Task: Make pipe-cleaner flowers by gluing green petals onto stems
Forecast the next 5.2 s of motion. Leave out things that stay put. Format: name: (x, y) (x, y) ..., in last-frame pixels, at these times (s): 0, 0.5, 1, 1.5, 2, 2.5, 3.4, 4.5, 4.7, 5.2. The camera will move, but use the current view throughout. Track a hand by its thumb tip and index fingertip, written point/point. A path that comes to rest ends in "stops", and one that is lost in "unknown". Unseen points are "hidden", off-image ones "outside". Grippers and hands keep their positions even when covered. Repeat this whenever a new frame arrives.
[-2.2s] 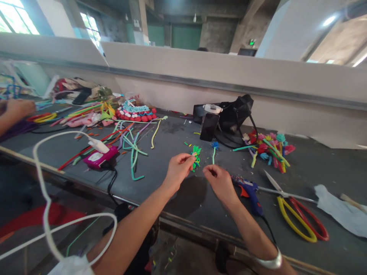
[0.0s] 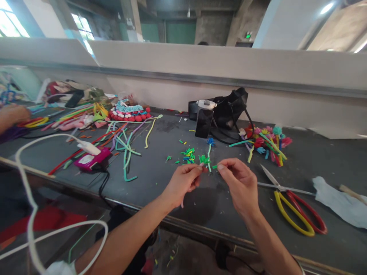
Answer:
green pipe-cleaner flower with pink stem: (202, 163) (206, 166) (207, 166) (207, 166) (207, 166) (208, 167) (209, 170) (194, 152) (183, 145) (189, 151)
left hand: (205, 166)/(208, 173) (208, 170)/(209, 178) (209, 172)/(207, 183) (208, 173)/(206, 184) (209, 173)/(202, 185) (206, 173)/(206, 185) (208, 176)/(206, 189) (196, 159)/(200, 164) (186, 151)/(190, 156) (191, 158)/(189, 163)
right hand: (220, 166)/(219, 168) (215, 168)/(212, 169) (215, 167)/(213, 169) (215, 167)/(213, 170) (215, 167)/(213, 171) (220, 165)/(218, 164) (217, 168)/(215, 170) (221, 165)/(217, 165) (216, 167)/(212, 167) (209, 170)/(205, 170)

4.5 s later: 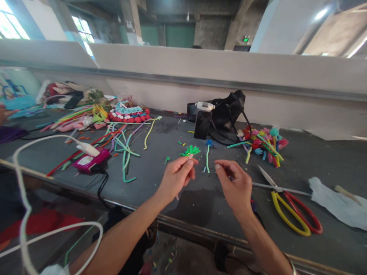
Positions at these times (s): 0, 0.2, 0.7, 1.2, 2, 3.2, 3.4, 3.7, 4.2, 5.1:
green pipe-cleaner flower with pink stem: (192, 154) (181, 147) (187, 153) (194, 157) (177, 146) (205, 164) (205, 165) (204, 165) (206, 166) (208, 169)
left hand: (194, 160)/(198, 165) (184, 152)/(188, 157) (189, 159)/(188, 164) (192, 163)/(193, 170) (176, 151)/(180, 154) (205, 169)/(203, 179) (205, 170)/(202, 182) (203, 171)/(198, 182) (204, 172)/(201, 182) (204, 174)/(206, 182)
right hand: (219, 166)/(215, 166) (214, 168)/(210, 168) (207, 171)/(203, 171) (209, 170)/(206, 170) (193, 169)/(189, 170) (209, 173)/(210, 176) (206, 175)/(207, 178) (205, 176)/(205, 178) (208, 177)/(208, 181) (217, 174)/(215, 177)

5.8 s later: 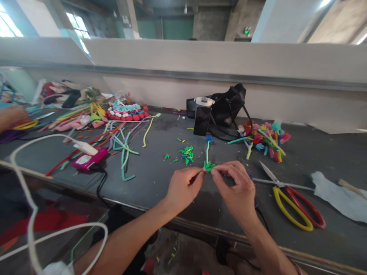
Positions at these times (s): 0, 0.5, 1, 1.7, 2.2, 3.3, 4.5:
green pipe-cleaner flower with pink stem: (208, 167) (207, 166) (208, 167) (208, 168) (208, 168) (205, 164) (203, 158)
blue hot glue gun: (230, 180) (230, 180) (230, 180) (230, 180) (230, 180) (230, 180) (239, 178)
left hand: (204, 173)/(206, 183) (203, 172)/(205, 179) (203, 174)/(206, 180) (204, 175)/(205, 185) (205, 175)/(205, 185) (202, 169)/(201, 176) (201, 161)/(200, 169)
right hand: (216, 170)/(214, 174) (220, 173)/(218, 177) (217, 172)/(215, 176) (217, 171)/(215, 177) (218, 171)/(216, 177) (218, 170)/(217, 168) (239, 187)/(246, 188)

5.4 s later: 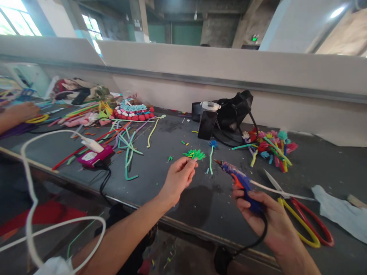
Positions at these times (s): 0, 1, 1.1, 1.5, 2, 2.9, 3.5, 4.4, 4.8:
green pipe-cleaner flower with pink stem: (198, 157) (201, 164) (202, 165) stops
blue hot glue gun: (241, 182) (247, 191) (240, 193) (237, 192) (236, 192) (235, 191) (235, 191) stops
left hand: (198, 161)/(197, 168) (199, 168)/(196, 178) (200, 169)/(196, 179) (201, 171)/(197, 181) (201, 171)/(198, 182) (201, 172)/(198, 181) (201, 171)/(199, 182) (201, 170)/(201, 179) (202, 169)/(199, 179)
right hand: (250, 195)/(244, 186) (235, 195)/(229, 194) (228, 198)/(225, 197) (224, 197)/(222, 196) (224, 196)/(223, 194) (224, 195)/(222, 192) (224, 196)/(222, 193) (223, 195)/(222, 192) (225, 192)/(222, 196)

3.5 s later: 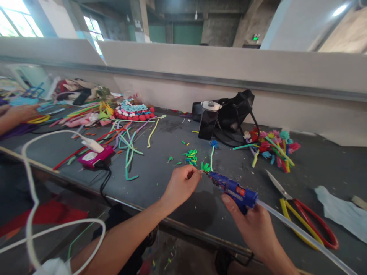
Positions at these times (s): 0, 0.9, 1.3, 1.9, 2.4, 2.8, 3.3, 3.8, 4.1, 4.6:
green pipe-cleaner flower with pink stem: (205, 168) (204, 168) (204, 167) (189, 156) (189, 156) (186, 153) (180, 148) (188, 151) (202, 159) (216, 170)
blue hot glue gun: (236, 192) (236, 192) (237, 190) (256, 179) (255, 177) (243, 181) (248, 185) stops
green pipe-cleaner petal: hidden hidden hidden hidden hidden hidden hidden hidden (212, 181) (219, 177)
left hand: (201, 172)/(200, 183) (201, 171)/(201, 180) (202, 170)/(200, 179) (189, 158)/(188, 166) (189, 159)/(187, 165) (186, 157)/(186, 163) (180, 153)/(180, 158) (189, 156)/(188, 162) (202, 162)/(200, 169) (212, 175)/(211, 183)
right hand: (225, 197)/(222, 193) (224, 197)/(223, 193) (226, 193)/(223, 196) (249, 185)/(253, 192) (252, 184)/(258, 194) (245, 186)/(250, 190) (195, 167)/(193, 170) (200, 179)/(198, 180) (215, 179)/(212, 177) (224, 179)/(224, 178)

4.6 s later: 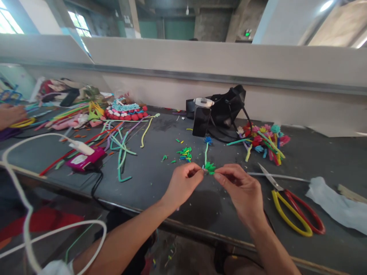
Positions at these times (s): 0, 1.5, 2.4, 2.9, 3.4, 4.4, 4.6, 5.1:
green pipe-cleaner flower with pink stem: (209, 167) (209, 170) (208, 168) (209, 168) (209, 169) (173, 139) (167, 136) (179, 144)
green pipe-cleaner petal: (188, 184) (188, 184) (188, 184) (188, 184) (188, 184) (188, 184) (188, 184) (202, 181)
left hand: (205, 172)/(203, 180) (206, 176)/(206, 184) (204, 173)/(203, 181) (204, 172)/(204, 180) (207, 174)/(205, 182) (173, 143)/(174, 149) (168, 141)/(169, 147) (179, 147)/(180, 155)
right hand: (216, 175)/(216, 174) (216, 174)/(214, 176) (219, 172)/(215, 172) (218, 174)/(215, 170) (216, 174)/(214, 174) (204, 171)/(200, 171) (184, 165)/(180, 167) (180, 171)/(179, 175)

